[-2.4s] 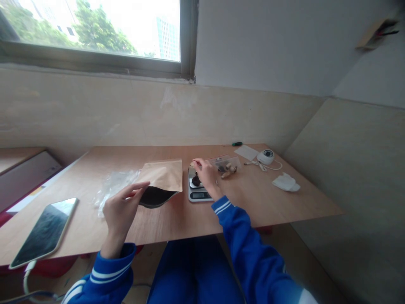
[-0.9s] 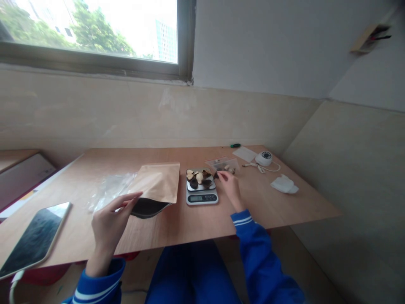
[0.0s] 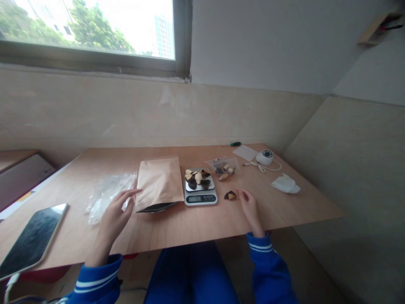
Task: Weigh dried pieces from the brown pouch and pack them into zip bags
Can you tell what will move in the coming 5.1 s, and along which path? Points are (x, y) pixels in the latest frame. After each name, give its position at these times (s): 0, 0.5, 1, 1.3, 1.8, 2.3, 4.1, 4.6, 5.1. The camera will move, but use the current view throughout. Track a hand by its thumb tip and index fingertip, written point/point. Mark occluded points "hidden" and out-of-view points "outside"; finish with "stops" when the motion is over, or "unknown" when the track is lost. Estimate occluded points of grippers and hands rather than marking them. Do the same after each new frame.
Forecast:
clear zip bag with red seal: hidden (120, 192) (166, 190) (162, 196) (159, 185) (178, 188) (180, 189) (173, 189) (173, 188)
dark dried piece: (205, 183) (205, 183) (205, 183) (205, 183) (205, 184) (208, 172) hidden hidden hidden
bunch of pale dried slices: (195, 178) (195, 178) (195, 178) (195, 178) (195, 178) (195, 178) (185, 184) (176, 188) (175, 190)
dark dried piece: hidden hidden hidden hidden hidden hidden hidden (195, 181) (189, 166)
left hand: (134, 198)/(141, 191) (127, 195)/(125, 196) (168, 200)/(167, 201) (144, 195)/(141, 197) (153, 188)/(154, 188) (168, 186)/(168, 186) (164, 184)/(165, 185) (156, 185)/(157, 188) (159, 184)/(159, 189)
right hand: (239, 190)/(236, 190) (244, 191)/(240, 191) (176, 202)/(174, 198) (190, 196)/(186, 209) (209, 184)/(207, 176) (205, 176)/(206, 168) (193, 165)/(185, 160) (193, 184)/(191, 176) (187, 171)/(186, 162)

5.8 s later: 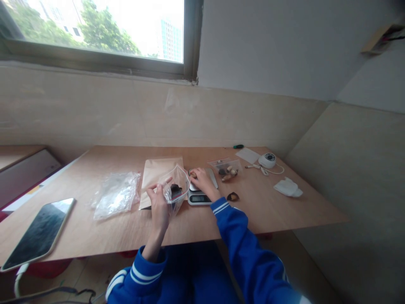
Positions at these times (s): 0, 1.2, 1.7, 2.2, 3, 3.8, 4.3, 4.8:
clear zip bag with red seal: (175, 187) hidden (176, 190) (178, 188) (183, 205) (189, 201) (193, 208) (190, 213)
bunch of pale dried slices: hidden hidden hidden hidden (185, 201) (184, 207) (199, 212) (196, 218)
dark dried piece: (175, 188) hidden (176, 191) (178, 189) (176, 202) (192, 200) hidden hidden
thin tan dried slice: hidden (193, 167) (193, 162) (191, 155) hidden hidden hidden hidden
right hand: (190, 177)/(189, 174) (204, 168)/(200, 166) unknown

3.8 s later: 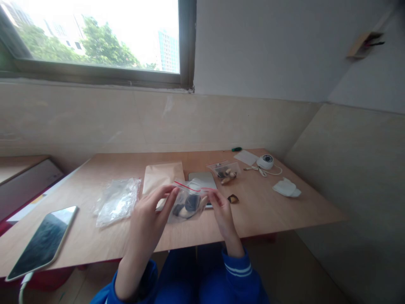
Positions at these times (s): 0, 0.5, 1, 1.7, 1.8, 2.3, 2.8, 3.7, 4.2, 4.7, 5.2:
clear zip bag with red seal: (189, 203) (192, 211) (190, 216) (189, 218) (189, 220) (192, 216) (188, 217) (187, 216) (190, 217) stops
bunch of pale dried slices: (184, 209) (199, 214) (195, 220) (197, 221) (197, 222) (197, 217) (194, 218) (190, 218) (194, 218) (191, 220) (196, 221)
left hand: (176, 194)/(176, 193) (167, 200)/(170, 201) (164, 204)/(165, 202) (166, 207)/(166, 212) (167, 208)/(165, 213) (167, 205)/(169, 207) (171, 208)/(170, 211) (167, 208)/(165, 210) (172, 209)/(171, 209) (169, 209)/(169, 212) (178, 210)/(176, 210)
right hand: (209, 192)/(203, 192) (219, 193)/(214, 195) (219, 198)/(213, 200) (218, 198)/(213, 200) (219, 199)/(214, 201) (219, 198)/(213, 200) (213, 199)/(208, 201) (210, 202)/(208, 205) (207, 204)/(204, 203) stops

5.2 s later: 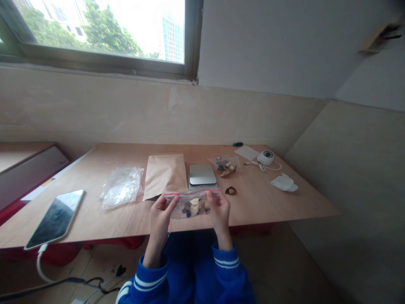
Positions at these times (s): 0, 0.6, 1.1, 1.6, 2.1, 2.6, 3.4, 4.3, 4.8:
clear zip bag with red seal: (190, 205) (189, 205) (191, 206) (188, 203) (188, 203) (187, 203) (180, 208) (175, 208) (176, 207)
bunch of pale dried slices: (195, 206) (191, 207) (194, 207) (192, 206) (192, 205) (191, 204) hidden (182, 207) (181, 207)
left hand: (178, 196)/(177, 196) (178, 196)/(177, 198) (179, 198)/(178, 198) (177, 196)/(178, 197) (177, 198)/(177, 197) (175, 197)/(175, 197) (178, 198)/(177, 197) (169, 197)/(169, 196) (165, 195)/(167, 197)
right hand: (207, 191)/(204, 194) (199, 195)/(197, 192) (201, 195)/(200, 197) (200, 195)/(197, 195) (202, 194)/(199, 194) (201, 192)/(199, 195) (178, 197)/(180, 198) (186, 192)/(180, 198) (186, 195)/(185, 198)

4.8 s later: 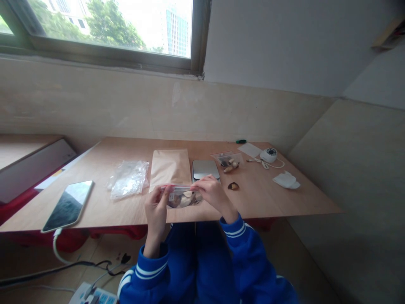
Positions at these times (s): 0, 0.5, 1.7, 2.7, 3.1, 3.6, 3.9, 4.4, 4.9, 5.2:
clear zip bag with red seal: (184, 197) (180, 196) (226, 168) (232, 163) stops
dark-rimmed dried slice: (233, 186) (233, 186) (233, 186) (230, 179) (205, 166) (204, 161) stops
bunch of pale dried slices: (186, 198) (181, 197) (225, 171) hidden hidden hidden hidden hidden hidden hidden
handful of brown dried slices: hidden hidden hidden hidden hidden hidden hidden (171, 175) (186, 158) (207, 165)
left hand: (171, 187)/(172, 188) (155, 185)/(161, 188) (158, 185)/(165, 189) (160, 185)/(166, 175) (162, 174)/(167, 166) (167, 168)/(168, 162) (168, 172)/(169, 165) (167, 167)/(168, 162) (167, 158)/(168, 155) (165, 157)/(165, 155)
right hand: (191, 187)/(190, 191) (197, 186)/(192, 189) (234, 165)/(242, 158) (228, 181)/(226, 178) (199, 163)/(196, 163) (175, 177)/(168, 174) unknown

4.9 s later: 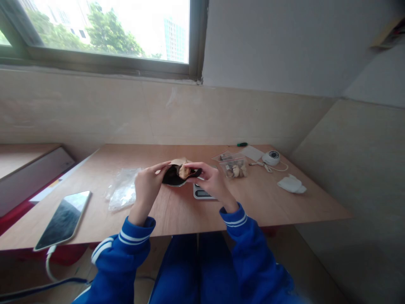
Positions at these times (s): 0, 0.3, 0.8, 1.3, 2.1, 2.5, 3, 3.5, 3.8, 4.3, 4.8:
handful of brown dried slices: (189, 172) (210, 173) (203, 175) (206, 176) stops
dark dried piece: hidden hidden (190, 181) (190, 181) (189, 185) (193, 184) (198, 183) stops
left hand: (168, 166)/(169, 163) (165, 165)/(166, 163) (164, 167)/(165, 165) (161, 168)/(162, 165) (163, 168)/(164, 165) (161, 171)/(161, 166) (161, 171)/(162, 167) (163, 172)/(164, 167) (163, 172)/(164, 168) (167, 182)/(168, 175) (167, 183)/(168, 176)
right hand: (188, 180)/(186, 166) (208, 177)/(205, 169) (208, 181)/(202, 170) (214, 178)/(214, 165) (190, 185)/(185, 180) (181, 192)/(178, 187) (185, 190)/(183, 183) (199, 184)/(199, 182) (195, 188)/(190, 187) (172, 189)/(168, 183) (165, 186)/(158, 179)

